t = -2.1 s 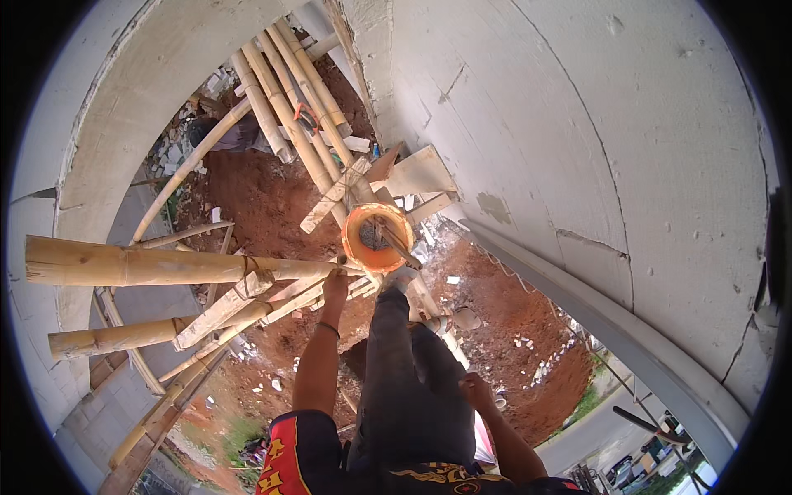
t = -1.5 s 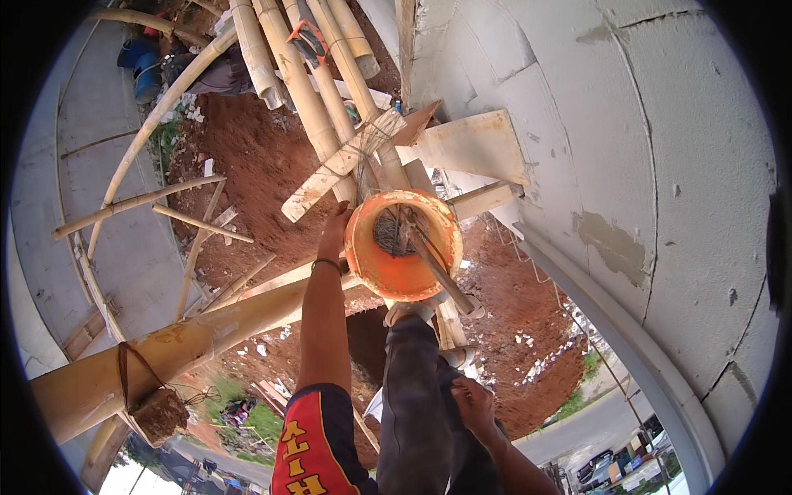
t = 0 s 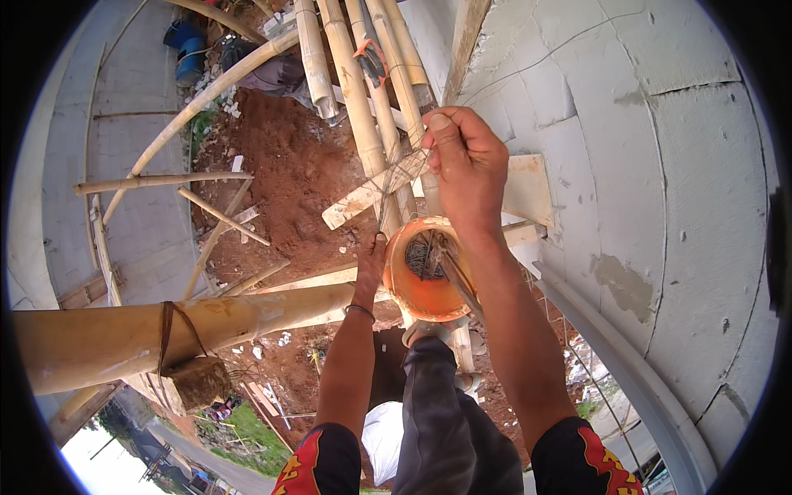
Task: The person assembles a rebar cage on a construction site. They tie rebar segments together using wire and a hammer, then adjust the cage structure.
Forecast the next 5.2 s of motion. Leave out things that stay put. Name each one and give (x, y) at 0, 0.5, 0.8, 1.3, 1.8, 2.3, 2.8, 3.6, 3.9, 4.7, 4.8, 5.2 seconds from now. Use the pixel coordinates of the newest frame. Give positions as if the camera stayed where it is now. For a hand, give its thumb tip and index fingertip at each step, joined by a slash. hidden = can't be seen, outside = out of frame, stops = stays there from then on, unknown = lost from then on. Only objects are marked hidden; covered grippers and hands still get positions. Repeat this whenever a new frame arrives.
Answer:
thin tie wire strand: (443, 114) (622, 329) hidden outside hidden hidden hidden hidden hidden hidden hidden hidden
bundle of tie wire: (384, 198) (408, 181) (390, 201) hidden hidden hidden hidden hidden hidden hidden hidden hidden
left hand: (382, 235)/(386, 239) (399, 213)/(392, 204) (401, 273)/(401, 270) (521, 469)/(530, 470) outside unknown

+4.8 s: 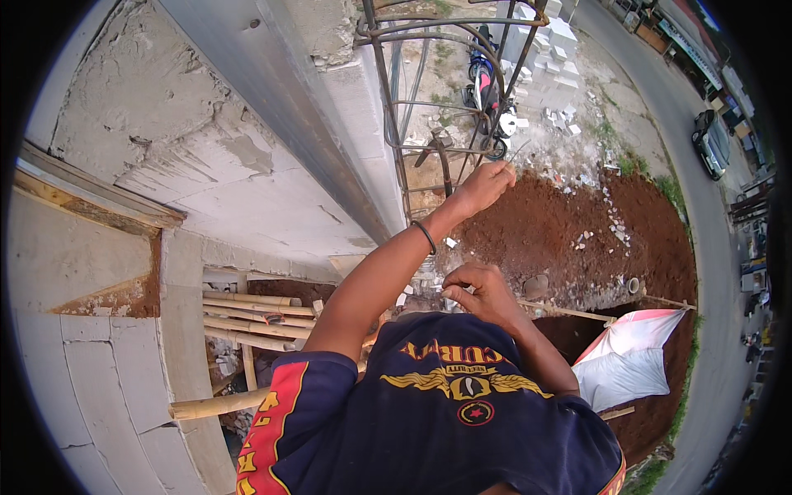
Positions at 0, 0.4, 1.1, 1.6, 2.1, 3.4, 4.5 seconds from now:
thin tie wire strand: (476, 235) (461, 257) (464, 257) (454, 246) (439, 239) (437, 251) (435, 257)
left hand: (514, 172)/(510, 186) (501, 218)/(494, 225) (464, 239)/(463, 251) (451, 240)/(443, 263) (437, 233)/(433, 256) (438, 243)/(430, 264) (437, 246)/(430, 267)
right hand: (451, 289)/(454, 280) (423, 305)/(425, 302) (441, 287)/(454, 275) (699, 426)/(738, 383) unknown

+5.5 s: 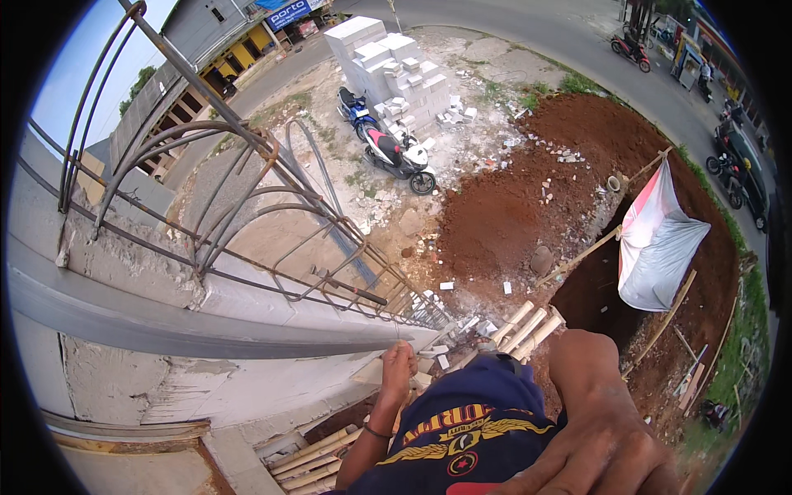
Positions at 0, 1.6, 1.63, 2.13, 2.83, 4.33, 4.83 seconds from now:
thin tie wire strand: (402, 344) (396, 295) (400, 294) (416, 283) (399, 291) (298, 188) (303, 194)
left hand: (403, 341)/(408, 357) (370, 302)/(394, 316) (370, 297)/(395, 310) (374, 287)/(391, 282) (401, 318)/(404, 302) (289, 209)/(290, 205) (295, 198)/(286, 195)

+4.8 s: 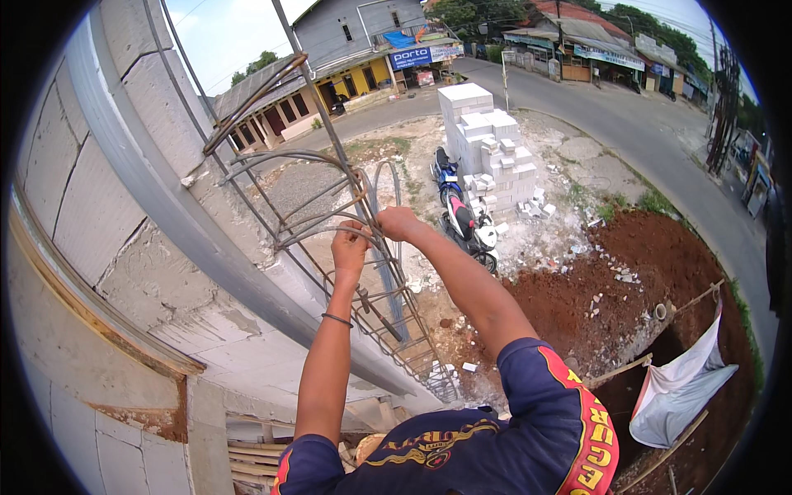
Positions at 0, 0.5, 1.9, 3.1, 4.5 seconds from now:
left hand: (365, 229)/(359, 224) (368, 219)/(358, 208) (368, 231)/(366, 229) (375, 236)/(377, 241) (383, 226)/(383, 226)

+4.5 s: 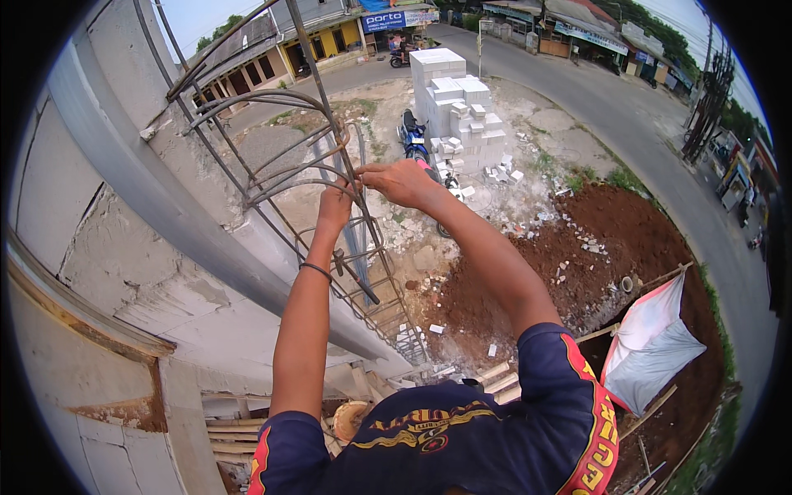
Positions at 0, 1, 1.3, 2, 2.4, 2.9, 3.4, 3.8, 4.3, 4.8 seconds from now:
steel pincers: (353, 275) (350, 271) (350, 265) (423, 229) (403, 238) (404, 176) (401, 174) (416, 172) (402, 186) (401, 166)
right hand: (374, 184)/(363, 182) (354, 282)/(360, 273) (347, 279)/(351, 279) (434, 248)/(414, 259) (403, 256)/(410, 255) (409, 182)/(408, 174) (410, 178)/(408, 170) (431, 181)/(424, 172) (426, 202)/(410, 193) (417, 174)/(415, 166)

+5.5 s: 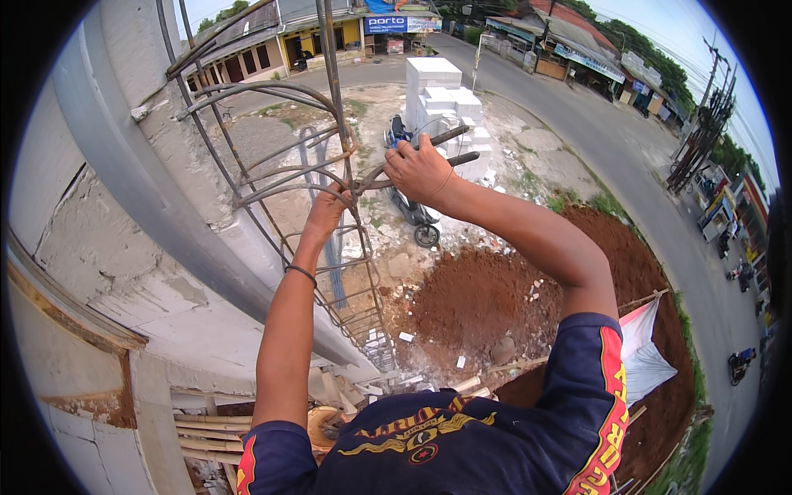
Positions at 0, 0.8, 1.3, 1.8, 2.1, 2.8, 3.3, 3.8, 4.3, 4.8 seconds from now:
steel pincers: (398, 171) (401, 182) (393, 184) (393, 192) (401, 178) (404, 214) (407, 211) (439, 197) (440, 198) (433, 203)
left hand: (353, 190)/(354, 188) (350, 191)/(351, 190) (318, 148)/(331, 149) (330, 143)/(335, 154) (329, 142)/(335, 154) (325, 182)/(329, 183) (414, 222)/(427, 184) (438, 192)/(445, 191) (435, 194)/(442, 189) (422, 200)/(428, 188)
right hand: (395, 176)/(395, 165) (412, 183)/(408, 171) (401, 194)/(411, 174) (423, 208)/(415, 177) (422, 187)/(416, 160) (417, 206)/(430, 236) (430, 225)/(429, 224) (508, 193)/(497, 152) (502, 193)/(489, 174) (462, 228)/(469, 175)

